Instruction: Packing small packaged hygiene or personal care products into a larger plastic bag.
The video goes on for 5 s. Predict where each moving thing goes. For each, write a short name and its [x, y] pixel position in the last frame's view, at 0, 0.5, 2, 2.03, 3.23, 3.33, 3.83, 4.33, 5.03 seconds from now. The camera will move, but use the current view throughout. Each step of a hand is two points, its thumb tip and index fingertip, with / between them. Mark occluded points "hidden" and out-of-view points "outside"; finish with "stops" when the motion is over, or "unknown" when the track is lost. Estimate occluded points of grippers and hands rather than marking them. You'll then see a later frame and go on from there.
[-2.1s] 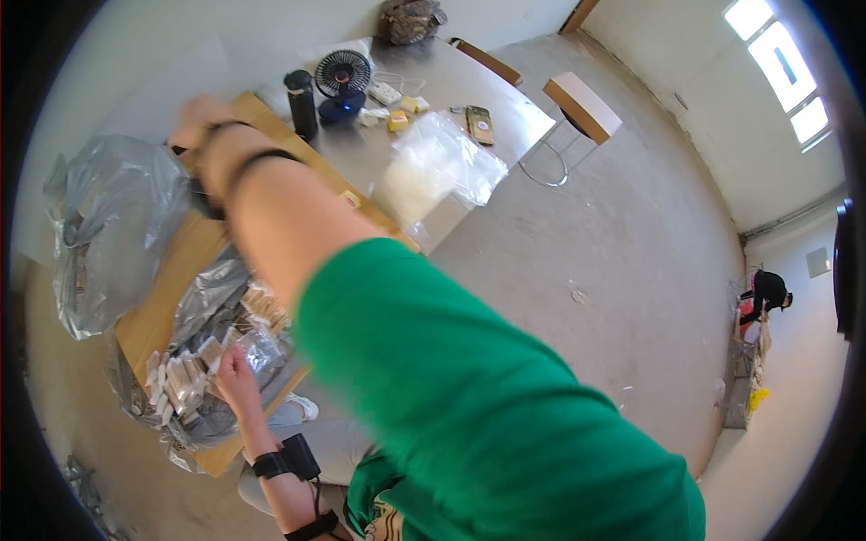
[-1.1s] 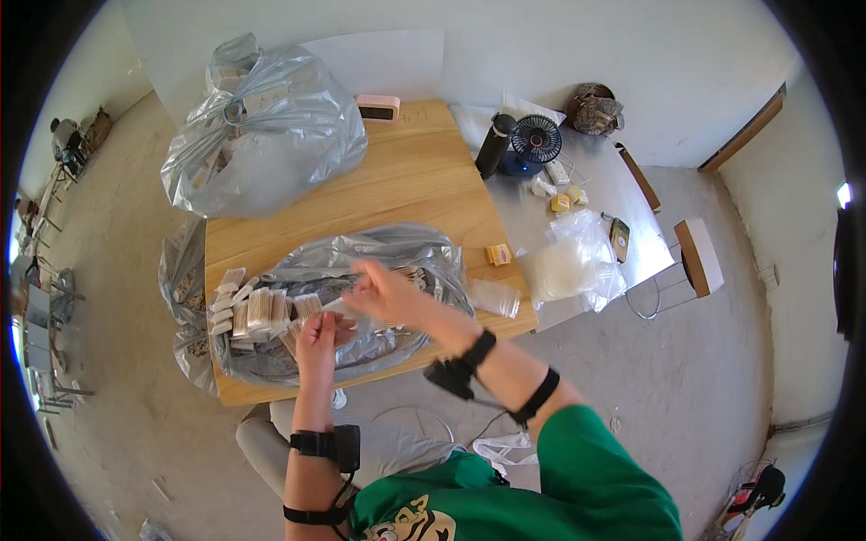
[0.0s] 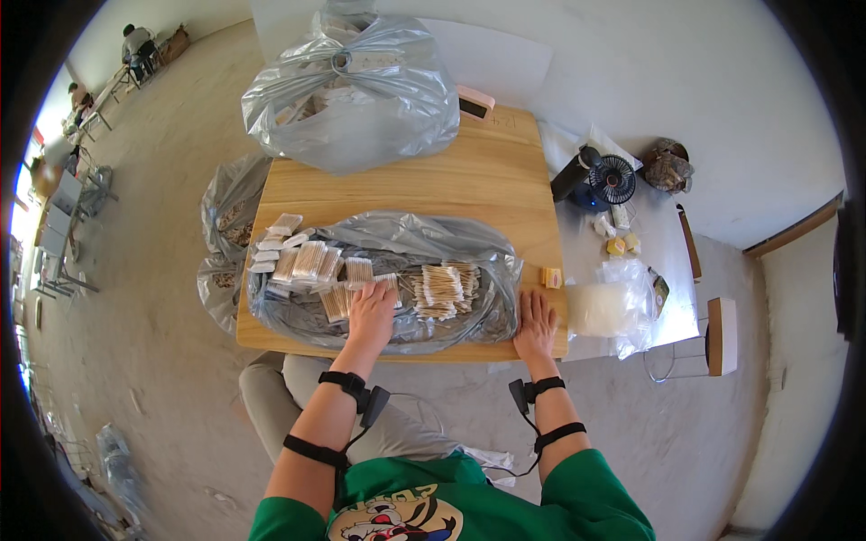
clear cotton swab packet: [387, 288] [396, 277] [447, 311] [446, 312] [458, 301] [456, 304] [460, 279] [451, 271] [447, 291]
left hand: [393, 315]/[393, 295] [403, 296]/[385, 262] [434, 318]/[428, 321] [436, 318]/[430, 321] [454, 307]/[446, 303] [454, 309]/[449, 304] [454, 286]/[443, 286] [431, 266]/[421, 269] [422, 274]/[419, 283]

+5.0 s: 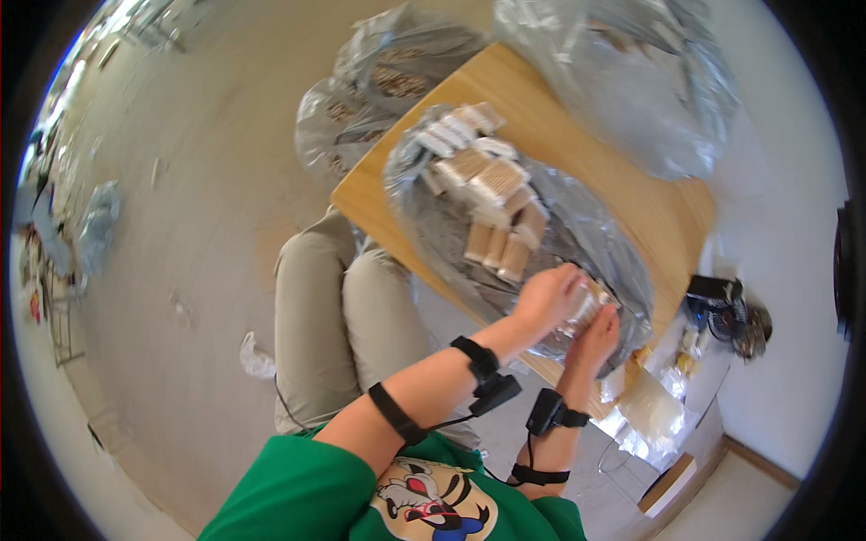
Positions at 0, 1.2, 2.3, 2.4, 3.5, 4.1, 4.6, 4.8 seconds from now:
clear cotton swab packet: [580, 307] [559, 276] [549, 289] [555, 294] [605, 372] [613, 380] stops
clear cotton swab packet: [514, 257] [514, 257] [514, 257] [514, 257] [514, 257] [526, 263] [531, 259] [531, 258]
small yellow paper label: hidden [567, 290] [636, 345] [637, 347] [646, 356] stops
left hand: [583, 281]/[571, 284] [576, 255]/[560, 255] [554, 264]/[537, 267] [557, 268]/[540, 272] [491, 274]/[511, 244] [509, 273]/[509, 245] [504, 264]/[501, 253] [506, 268]/[501, 257]
right hand: [609, 304]/[596, 303] [589, 293]/[575, 284] [638, 351]/[639, 351] [639, 351]/[640, 352] [595, 365]/[615, 356] [593, 349]/[603, 341] [532, 290]/[534, 280] [534, 286]/[534, 281]

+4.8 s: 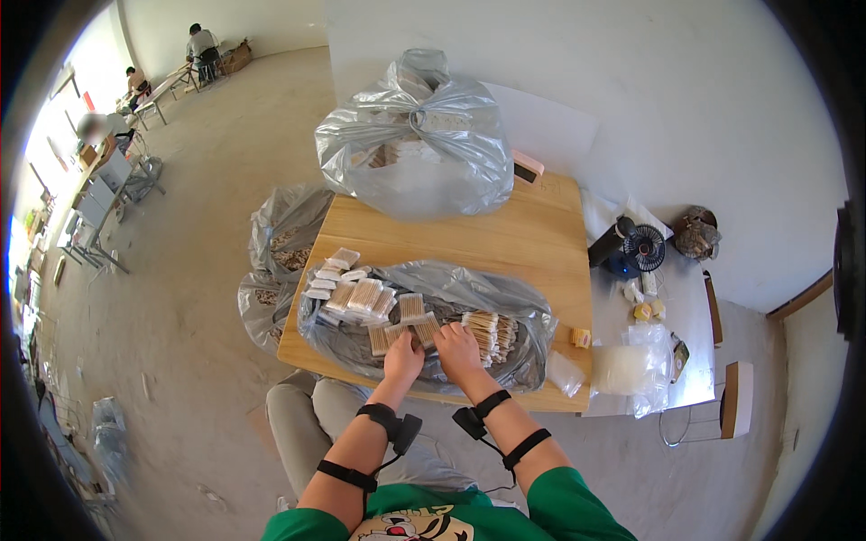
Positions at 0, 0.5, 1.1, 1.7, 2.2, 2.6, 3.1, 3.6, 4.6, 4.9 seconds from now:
clear cotton swab packet: [425, 330] [441, 338] [455, 342] [449, 336] [466, 330] [457, 333] [458, 341] [459, 341] [428, 328] [433, 341]
bunch of cotton swabs: hidden hidden hidden hidden hidden hidden [459, 347] [461, 343] [464, 335] [471, 329]
small yellow paper label: hidden hidden hidden hidden [468, 332] hidden hidden hidden [432, 328] [439, 343]
left hand: [420, 347]/[413, 342] [439, 329]/[444, 344] [459, 350]/[452, 352] [453, 359]/[448, 358] [443, 331]/[427, 324] [448, 332]/[439, 330] [449, 330]/[445, 329] [441, 324]/[433, 331] [407, 308]/[401, 322] [412, 321]/[404, 330]
right hand: [444, 348]/[441, 344] [451, 349]/[448, 342] [462, 356]/[464, 347] [461, 348]/[460, 335] [478, 338]/[480, 325] [473, 327]/[471, 319] [468, 319]/[467, 323] [476, 331]/[470, 342] [466, 318]/[469, 315] [454, 338]/[454, 333]

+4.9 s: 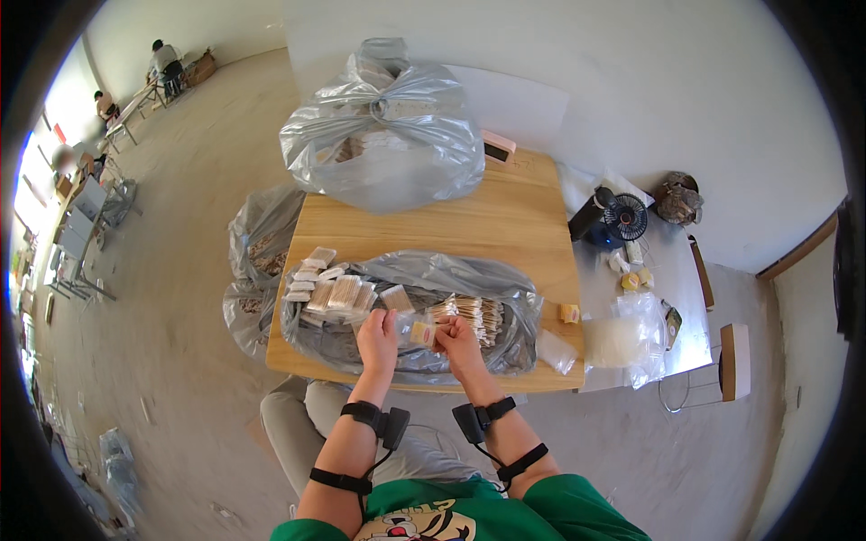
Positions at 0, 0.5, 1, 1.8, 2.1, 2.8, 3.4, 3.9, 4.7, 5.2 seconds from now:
clear cotton swab packet: [417, 331] [443, 332] [419, 332] [475, 347] [519, 349] [552, 352] hidden hidden hidden hidden
small yellow paper label: [422, 333] [443, 342] [551, 310] [566, 312] stops
left hand: [393, 313]/[386, 324] [429, 309]/[422, 312] [386, 310]/[384, 321] [442, 323]/[441, 330] [427, 329]/[426, 335] [396, 347]/[383, 312] stops
right hand: [438, 326]/[437, 321] [456, 328]/[450, 331] [556, 309]/[556, 301] [507, 336]/[518, 321] [527, 356]/[539, 344] [529, 354]/[542, 332] stops

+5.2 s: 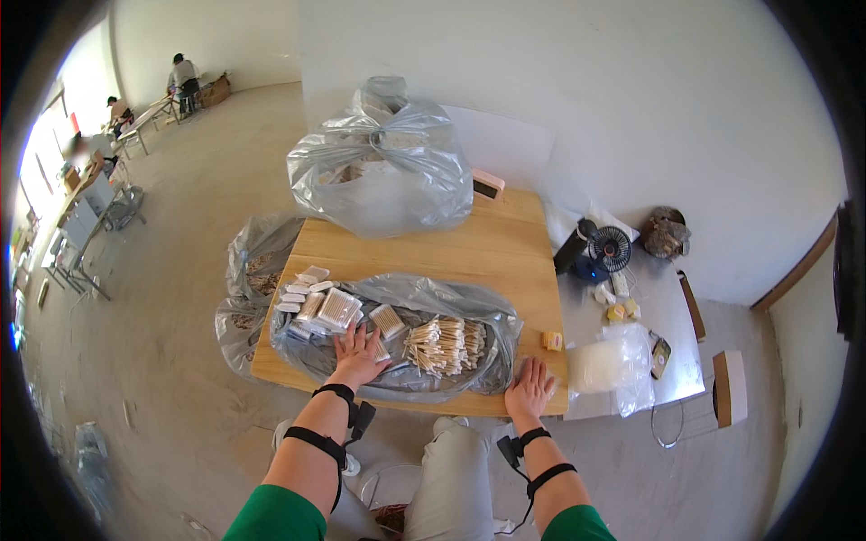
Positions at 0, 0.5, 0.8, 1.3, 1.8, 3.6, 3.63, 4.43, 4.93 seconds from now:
clear cotton swab packet: hidden hidden hidden hidden hidden [384, 331] [387, 331] [397, 317] [393, 316]
left hand: [389, 364]/[376, 329] [394, 361]/[379, 328] [393, 360]/[379, 327] [399, 362]/[385, 329] [397, 365]/[383, 333] [401, 344]/[382, 330] [403, 344]/[383, 329] [400, 342]/[399, 348] [402, 348]/[394, 350]
right hand: [515, 380]/[532, 358] [519, 379]/[533, 357] [519, 378]/[534, 356] [521, 379]/[534, 359] [521, 381]/[536, 360] [406, 348]/[407, 335] stops

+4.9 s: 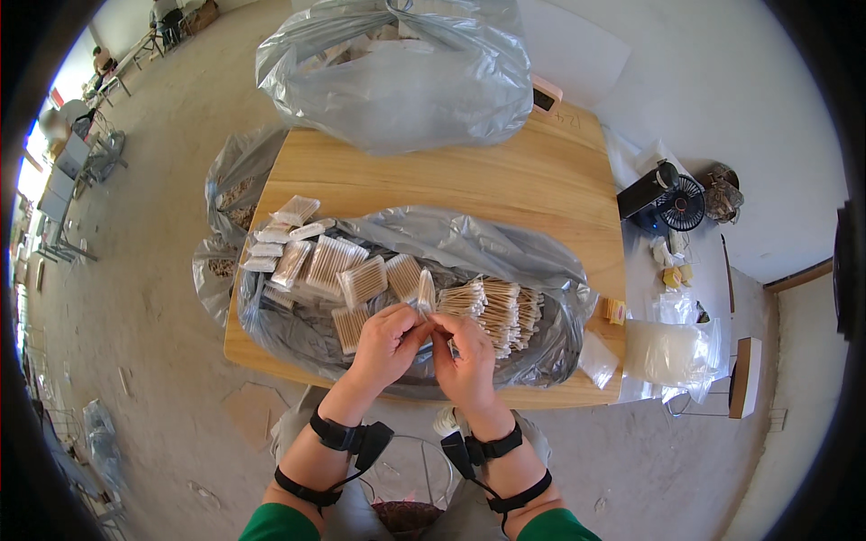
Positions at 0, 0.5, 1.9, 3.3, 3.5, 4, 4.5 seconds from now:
clear cotton swab packet: [425, 296] [425, 303] [432, 321] [410, 312] [425, 320] [402, 313] [416, 349]
small yellow paper label: hidden hidden hidden [414, 312] [426, 324] [499, 326] [605, 302]
left hand: [432, 327]/[419, 331] [428, 330]/[418, 331] [427, 329]/[419, 322] [384, 290]/[376, 299] [409, 299]/[402, 301] [381, 288]/[373, 300] [390, 324]/[387, 340]
right hand: [441, 334]/[438, 317] [445, 333]/[452, 323] [441, 321]/[445, 316] [469, 308]/[474, 298] [461, 312]/[451, 300] [511, 330]/[507, 324] [618, 301]/[615, 301]

